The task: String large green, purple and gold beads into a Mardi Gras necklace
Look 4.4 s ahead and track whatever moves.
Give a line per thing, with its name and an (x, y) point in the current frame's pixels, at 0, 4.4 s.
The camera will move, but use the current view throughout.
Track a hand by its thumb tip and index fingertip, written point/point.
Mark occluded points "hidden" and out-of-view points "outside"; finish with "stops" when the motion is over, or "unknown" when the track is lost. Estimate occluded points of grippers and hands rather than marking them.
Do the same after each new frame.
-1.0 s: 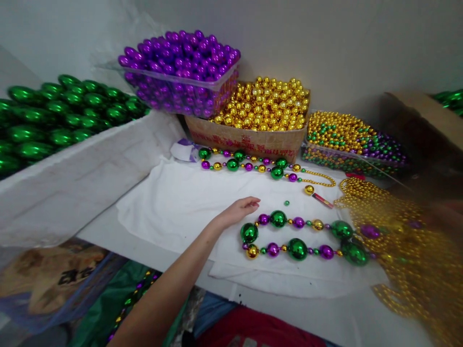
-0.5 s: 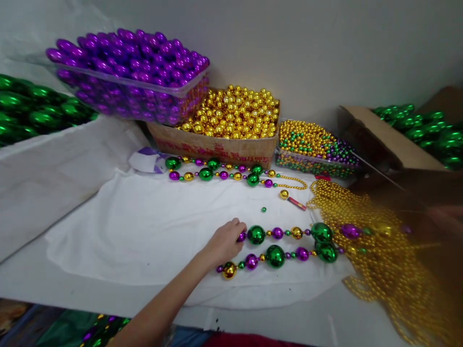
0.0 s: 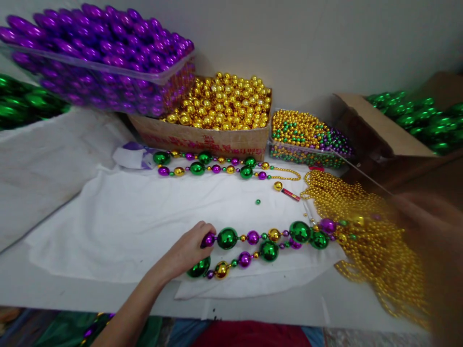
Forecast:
left hand: (211, 244)/(216, 240) (205, 235)/(204, 222)
right hand: (394, 202)/(401, 199) (358, 251)/(361, 252)

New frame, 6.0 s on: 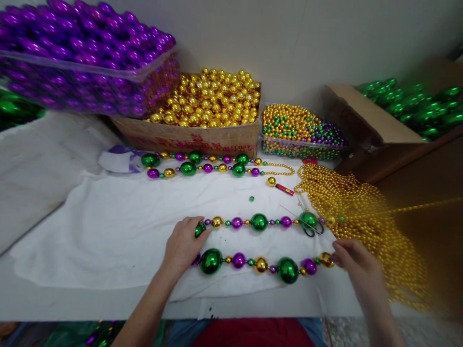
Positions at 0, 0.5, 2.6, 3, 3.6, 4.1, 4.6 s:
large green, purple and gold bead strand: (257, 247) (250, 248) (199, 223) (248, 225) (254, 217) (233, 213) (230, 218)
long beading needle: (304, 225) (298, 213) hidden (293, 244) stops
left hand: (209, 227)/(205, 220) (308, 263)/(307, 234) unknown
right hand: (333, 246)/(334, 247) (319, 239)/(314, 243) (284, 232)/(281, 232) (319, 224)/(319, 231) (322, 211)/(322, 215) (329, 198)/(327, 199) (335, 184)/(334, 186)

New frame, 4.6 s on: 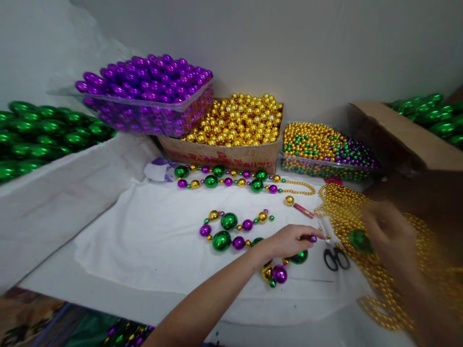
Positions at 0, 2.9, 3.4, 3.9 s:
large green, purple and gold bead strand: (246, 241) (258, 240) stops
left hand: (312, 246)/(324, 239) (271, 181)/(273, 185) (322, 141)/(331, 150) (385, 154)/(399, 171)

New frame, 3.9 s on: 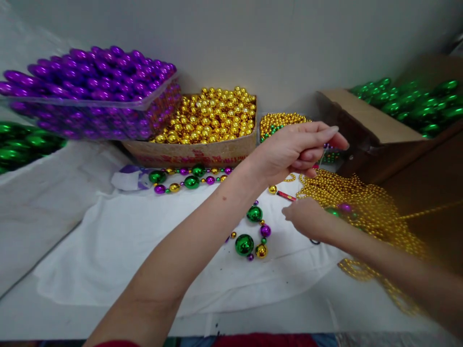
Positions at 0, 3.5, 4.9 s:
thin white thread: hidden (262, 258) (251, 249)
left hand: (335, 130)/(347, 144) (247, 254)/(249, 254) (252, 240)/(246, 258)
right hand: (288, 215)/(286, 221) (276, 262)/(270, 270) (255, 256)/(247, 257)

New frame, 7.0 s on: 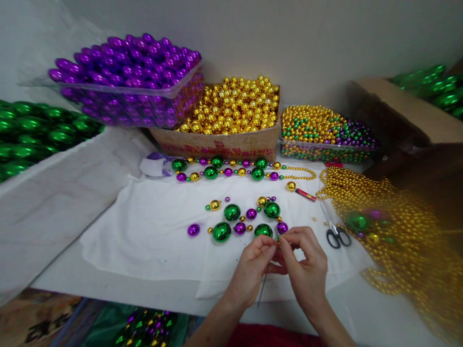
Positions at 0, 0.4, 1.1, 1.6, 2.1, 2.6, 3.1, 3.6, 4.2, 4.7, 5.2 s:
long beading needle: (265, 275) (265, 274) (266, 271) (265, 274) (269, 273) (269, 271) (266, 257) (253, 257) (256, 256) (259, 249) (255, 253)
thin white thread: (279, 240) (279, 240) (278, 240) (278, 240) (278, 242) (278, 242) (278, 244) (284, 240) (276, 243) (269, 244) (277, 249)
left hand: (279, 245)/(277, 249) (279, 246)/(278, 249) (278, 248)/(278, 251) (278, 248)/(277, 251) (279, 249)/(278, 252) (279, 251)/(278, 253) (277, 253)/(282, 255) (273, 258)/(285, 257) (271, 254)/(282, 256) (268, 246)/(271, 248) (281, 255)/(280, 238)
right hand: (285, 240)/(281, 246) (286, 240)/(280, 244) (285, 240)/(279, 241) (285, 242)/(281, 245) (285, 244)/(282, 249) (285, 244)/(280, 249) (283, 244)/(279, 247) (291, 237)/(292, 241) (301, 228)/(295, 220) (272, 253)/(269, 246) (272, 255)/(264, 257)

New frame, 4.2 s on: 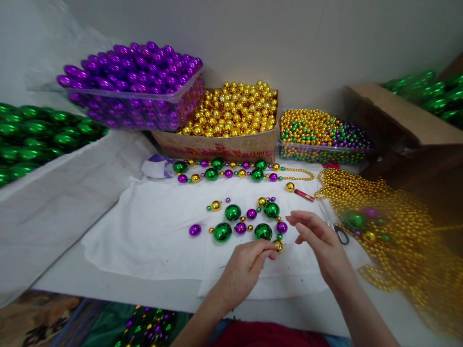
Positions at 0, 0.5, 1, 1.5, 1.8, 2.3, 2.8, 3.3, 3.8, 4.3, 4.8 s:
long beading needle: (257, 253) (260, 246) (256, 250) (256, 245) (245, 234) (254, 261) (232, 246) (226, 244) (223, 247) (271, 253) (287, 252)
thin white thread: (276, 239) (270, 241) (277, 246) (274, 243) (267, 243) (272, 249) (262, 239) (260, 240) (268, 235) (331, 252) (316, 240)
left hand: (271, 250)/(282, 252) (268, 243)/(271, 245) (281, 251)/(280, 235) (274, 243)/(271, 246) (260, 227)/(257, 233) (270, 235)/(268, 244) (237, 217)/(235, 222) (237, 218)/(236, 226) (229, 217)/(233, 218) (292, 256)/(286, 264) (297, 260)/(295, 268)
right hand: (300, 224)/(294, 217) (272, 249)/(269, 243) (272, 251)/(265, 254) (271, 252)/(266, 258) (274, 255)/(268, 263) (271, 257)/(266, 244) (295, 264)/(293, 275) (308, 277)/(306, 285) (319, 250)/(311, 258) (353, 249)/(343, 249) (329, 230)/(330, 227)

